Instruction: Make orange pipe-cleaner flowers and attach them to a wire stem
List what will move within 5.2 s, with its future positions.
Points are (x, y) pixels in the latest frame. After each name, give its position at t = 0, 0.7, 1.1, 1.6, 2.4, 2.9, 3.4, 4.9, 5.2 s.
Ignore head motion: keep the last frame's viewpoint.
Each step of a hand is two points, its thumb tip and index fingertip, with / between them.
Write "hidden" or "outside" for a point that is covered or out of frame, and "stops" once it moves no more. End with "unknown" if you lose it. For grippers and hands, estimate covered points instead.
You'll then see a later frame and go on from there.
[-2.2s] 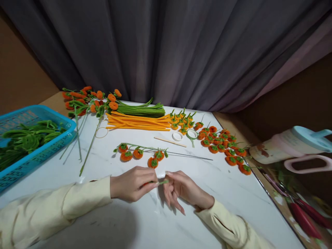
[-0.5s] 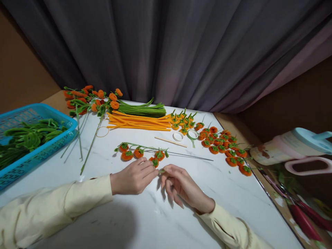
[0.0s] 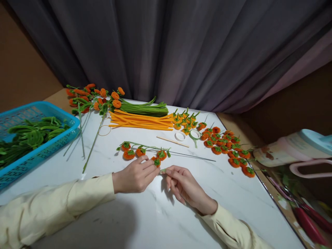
orange pipe-cleaner flower with taped stem: (162, 172) (163, 171) (163, 171) (163, 168) (164, 169) (163, 170) (163, 170) (163, 168) (150, 186)
left hand: (155, 174)/(160, 170) (156, 172)/(160, 169) (156, 171)/(160, 170) (157, 169)/(160, 167) (157, 173)/(162, 171) (158, 172)/(159, 171) (157, 171)/(158, 170) (157, 170)/(162, 168) (162, 169)/(166, 165)
right hand: (167, 168)/(167, 178) (167, 171)/(168, 178) (167, 170)/(167, 176) (168, 168)/(168, 174) (173, 160)/(166, 175) (168, 170)/(159, 174) (168, 170)/(158, 174) (168, 168)/(159, 171) (167, 173)/(159, 177)

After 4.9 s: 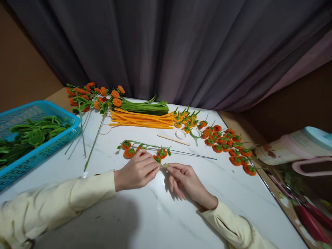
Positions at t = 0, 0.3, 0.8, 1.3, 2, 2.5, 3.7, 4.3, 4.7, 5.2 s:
orange pipe-cleaner flower with taped stem: (164, 166) (151, 184) (151, 186) (152, 189) (151, 188) (154, 189) (155, 186) stops
left hand: (158, 168)/(162, 167) (162, 168)/(167, 163) (164, 172)/(161, 174) (162, 170)/(158, 175) (161, 170)/(162, 173) (162, 171)/(163, 175) (162, 170)/(164, 173) stops
right hand: (169, 167)/(160, 169) (167, 171)/(160, 175) (166, 172)/(161, 177) (166, 171)/(162, 180) (168, 169)/(166, 172) (167, 170)/(159, 169) (168, 170)/(162, 167) stops

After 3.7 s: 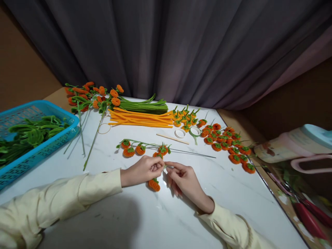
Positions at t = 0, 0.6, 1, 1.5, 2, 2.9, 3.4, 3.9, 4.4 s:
left hand: (161, 169)/(163, 171) (161, 170)/(163, 172) (161, 170)/(164, 173) (162, 170)/(165, 172) (164, 172)/(167, 164) (167, 173)/(166, 176) (168, 173)/(161, 175) (167, 174)/(163, 175) (165, 175)/(161, 176)
right hand: (166, 168)/(161, 166) (167, 168)/(161, 168) (169, 169)/(162, 167) (167, 167)/(162, 168) (170, 164)/(167, 166) (166, 165)/(171, 170) (167, 168)/(173, 171) (167, 168)/(169, 175) (166, 172)/(169, 179)

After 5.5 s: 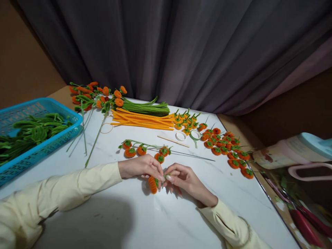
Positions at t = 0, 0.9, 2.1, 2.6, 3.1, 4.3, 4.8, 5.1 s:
orange pipe-cleaner flower with taped stem: (153, 185) (152, 187) hidden hidden hidden (145, 195) hidden hidden
left hand: (167, 178)/(162, 180) (166, 182)/(162, 182) (159, 172)/(157, 180) (162, 177)/(158, 179) (162, 180)/(156, 184) (159, 192)/(151, 194) (157, 180)/(151, 187) (156, 185)/(148, 190)
right hand: (168, 176)/(165, 176) (167, 178)/(165, 181) (172, 182)/(164, 181) (173, 183)/(164, 179) (173, 190)/(162, 183) (171, 200)/(160, 189) (168, 191)/(158, 184) (166, 194)/(158, 186)

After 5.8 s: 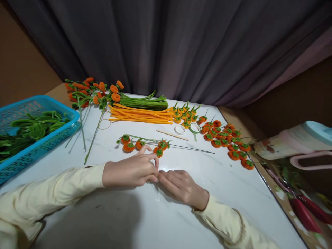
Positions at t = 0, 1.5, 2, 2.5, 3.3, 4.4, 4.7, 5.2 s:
left hand: (159, 177)/(149, 181) (161, 174)/(170, 173) (161, 175)/(177, 173) (161, 178)/(182, 182) (158, 184)/(177, 183) (162, 184)/(169, 169) (162, 185)/(168, 171) (163, 187)/(169, 172)
right hand: (163, 183)/(157, 177) (167, 180)/(165, 186) (168, 181)/(167, 187) (169, 183)/(169, 191) (166, 190)/(168, 199) (163, 192)/(161, 188) (170, 187)/(162, 191) (169, 183)/(166, 190)

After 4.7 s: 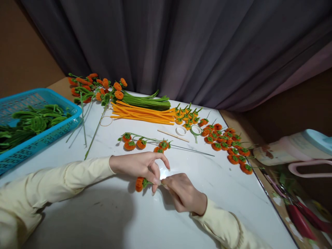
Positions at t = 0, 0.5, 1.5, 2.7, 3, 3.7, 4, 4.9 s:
orange pipe-cleaner flower with taped stem: (141, 184) (142, 185) (144, 188) (158, 157) (161, 156) (150, 158) (151, 159) (167, 142)
wire stem with orange flowers: (141, 140) (141, 140) (141, 140) (145, 153) (144, 151) (140, 153) (140, 152) (141, 155)
orange pipe-cleaner flower: (158, 150) (158, 150) (158, 150) hidden hidden (151, 130) (141, 123) (141, 123)
left hand: (163, 185)/(169, 171) (164, 186)/(169, 173) (159, 182)/(173, 176) (155, 147)/(161, 142) (148, 148)/(149, 146) (150, 149)/(150, 152) (150, 148)/(150, 151) (149, 154)/(149, 156)
right hand: (170, 187)/(162, 190) (169, 183)/(166, 191) (169, 188)/(164, 188) (162, 152)/(157, 142) (168, 151)/(162, 145) (161, 139)/(158, 134) (150, 160)/(152, 160) (165, 139)/(165, 144)

